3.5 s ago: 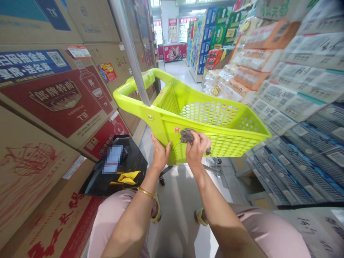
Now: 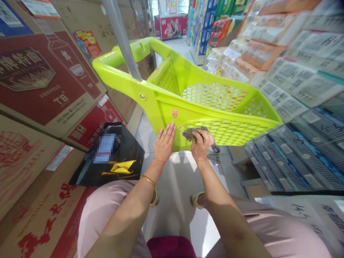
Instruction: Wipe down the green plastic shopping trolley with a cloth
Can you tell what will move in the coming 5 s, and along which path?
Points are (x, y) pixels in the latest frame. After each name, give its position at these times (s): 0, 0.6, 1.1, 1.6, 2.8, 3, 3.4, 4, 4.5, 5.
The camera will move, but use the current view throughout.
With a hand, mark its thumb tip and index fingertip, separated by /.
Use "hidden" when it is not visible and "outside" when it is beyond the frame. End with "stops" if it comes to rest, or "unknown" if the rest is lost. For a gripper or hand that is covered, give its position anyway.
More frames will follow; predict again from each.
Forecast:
green plastic shopping trolley: (193, 102) (192, 102) (192, 100) (194, 99) (194, 100) (193, 101) (190, 103) (188, 103) (186, 101) (181, 103)
grey cloth: (193, 134) (184, 139) (183, 130) (187, 130) (188, 134) (185, 142) (185, 130) (183, 141) (182, 143) (183, 138)
left hand: (169, 138)/(176, 127) (171, 137)/(175, 127) (170, 135)/(173, 130) (175, 130)/(177, 124) (178, 133)/(180, 132) (177, 134)/(180, 130) (176, 136)/(176, 137) (175, 136)/(175, 134) (174, 135)/(175, 134) (167, 138)/(169, 134)
right hand: (194, 136)/(191, 133) (182, 141)/(178, 138) (184, 132)/(180, 128) (189, 133)/(186, 128) (187, 136)/(183, 134) (184, 143)/(181, 141) (186, 131)/(182, 126) (184, 139)/(180, 136) (183, 144)/(178, 142) (184, 141)/(181, 136)

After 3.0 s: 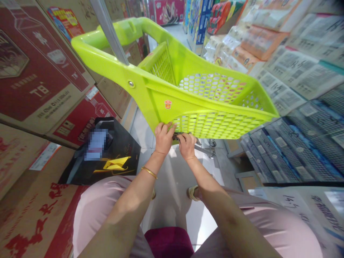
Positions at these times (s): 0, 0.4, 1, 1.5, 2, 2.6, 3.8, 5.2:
green plastic shopping trolley: (189, 93) (186, 95) (183, 95) (182, 94) (176, 96) (178, 92) (177, 92) (173, 95)
grey cloth: (181, 137) (180, 125) (179, 136) (178, 138) (178, 133) (183, 124) (187, 115) (180, 140)
left hand: (172, 129)/(176, 125) (171, 131)/(171, 132) (170, 131)/(170, 130) (169, 131)/(170, 129) (162, 133)/(164, 129) (174, 131)/(177, 123) (171, 131)/(177, 125) (169, 132)/(174, 125)
right hand: (180, 138)/(177, 136) (181, 126)/(177, 121) (179, 134)/(175, 131) (178, 140)/(174, 137) (180, 136)/(176, 131) (184, 128)/(178, 124) (185, 121)/(179, 115) (179, 142)/(175, 139)

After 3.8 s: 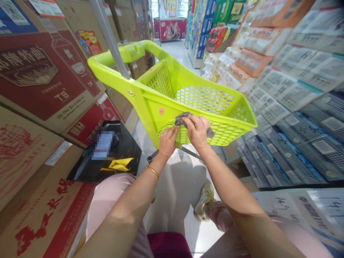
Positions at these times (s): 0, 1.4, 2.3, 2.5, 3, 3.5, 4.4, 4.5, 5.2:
grey cloth: (188, 121) (181, 144) (181, 142) (185, 135) (185, 127) (186, 137) (183, 140) (186, 137) (204, 124)
left hand: (174, 135)/(179, 129) (172, 135)/(176, 129) (173, 134)/(176, 129) (173, 134)/(176, 129) (173, 134)/(175, 131) (173, 134)/(176, 129) (174, 135)/(177, 130) (176, 137)/(179, 131) (196, 134)/(196, 131)
right hand: (186, 126)/(181, 121) (180, 145)/(177, 142) (180, 144)/(176, 142) (185, 136)/(181, 132) (183, 131)/(179, 128) (185, 138)/(181, 135) (184, 142)/(179, 140) (187, 140)/(181, 137) (208, 130)/(204, 123)

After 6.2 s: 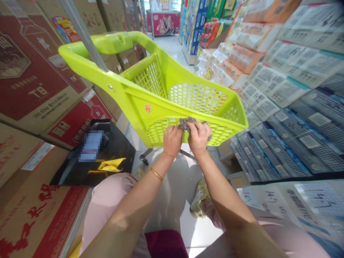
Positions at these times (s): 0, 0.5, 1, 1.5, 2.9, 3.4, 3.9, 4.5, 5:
green plastic shopping trolley: (169, 100) (160, 99) (156, 102) (154, 104) (157, 107) (156, 107) (157, 107) (154, 106) (158, 109)
grey cloth: (189, 125) (181, 138) (177, 132) (177, 140) (179, 131) (178, 141) (178, 132) (179, 136) (196, 132)
left hand: (183, 130)/(182, 133) (173, 129)/(175, 128) (169, 131)/(173, 131) (169, 133)/(172, 131) (170, 135)/(173, 134) (171, 135)/(174, 132) (171, 136)/(173, 135) (167, 137)/(172, 132) (190, 142)/(190, 139)
right hand: (191, 129)/(186, 123) (182, 141)/(177, 137) (178, 135)/(174, 130) (178, 140)/(173, 137) (181, 135)/(176, 132) (180, 141)/(175, 138) (180, 135)/(175, 132) (183, 141)/(177, 136) (198, 138)/(198, 130)

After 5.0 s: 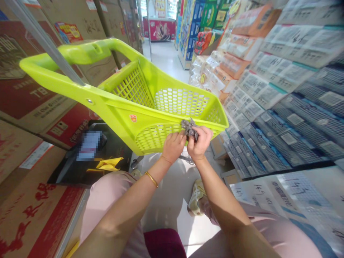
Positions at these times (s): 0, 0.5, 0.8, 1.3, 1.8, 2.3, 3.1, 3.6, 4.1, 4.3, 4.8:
green plastic shopping trolley: (156, 110) (161, 109) (159, 107) (155, 106) (154, 105) (154, 105) (153, 105) stops
grey cloth: (191, 130) (197, 131) (193, 131) (183, 134) (182, 135) (181, 135) (181, 130) (181, 138) (182, 132) (181, 140) (186, 129)
left hand: (185, 140)/(186, 137) (190, 134)/(188, 135) (186, 133)/(185, 134) (179, 132)/(178, 135) (177, 131)/(177, 131) stops
right hand: (193, 135)/(192, 128) (199, 135)/(197, 129) (196, 137)/(192, 130) (185, 137)/(180, 133) (185, 135)/(180, 131) (180, 139)/(176, 136) (184, 133)/(179, 129) (183, 139)/(179, 136) (183, 135)/(178, 133) (180, 143)/(176, 141) (190, 130)/(185, 126)

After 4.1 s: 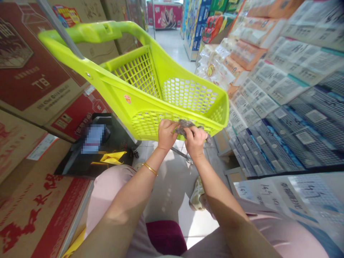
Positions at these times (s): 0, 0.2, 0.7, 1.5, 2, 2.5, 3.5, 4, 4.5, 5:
grey cloth: (187, 128) (185, 136) (191, 124) (190, 132) (196, 129) (197, 128) (195, 130) (193, 135) (195, 128) (189, 139)
left hand: (180, 126)/(181, 125) (181, 125)/(180, 125) (181, 126)/(180, 125) (181, 128)/(180, 124) (192, 129)/(192, 129) (190, 128)/(191, 129) (186, 128)/(189, 125) (187, 128)/(188, 125) (183, 130)/(188, 126) (187, 128)/(188, 125)
right hand: (188, 131)/(183, 128) (184, 139)/(180, 137) (196, 126)/(191, 121) (193, 137)/(190, 131) (197, 135)/(196, 129) (200, 133)/(195, 128) (196, 135)/(192, 132) (195, 136)/(191, 133) (198, 132)/(192, 128) (189, 143)/(184, 141)

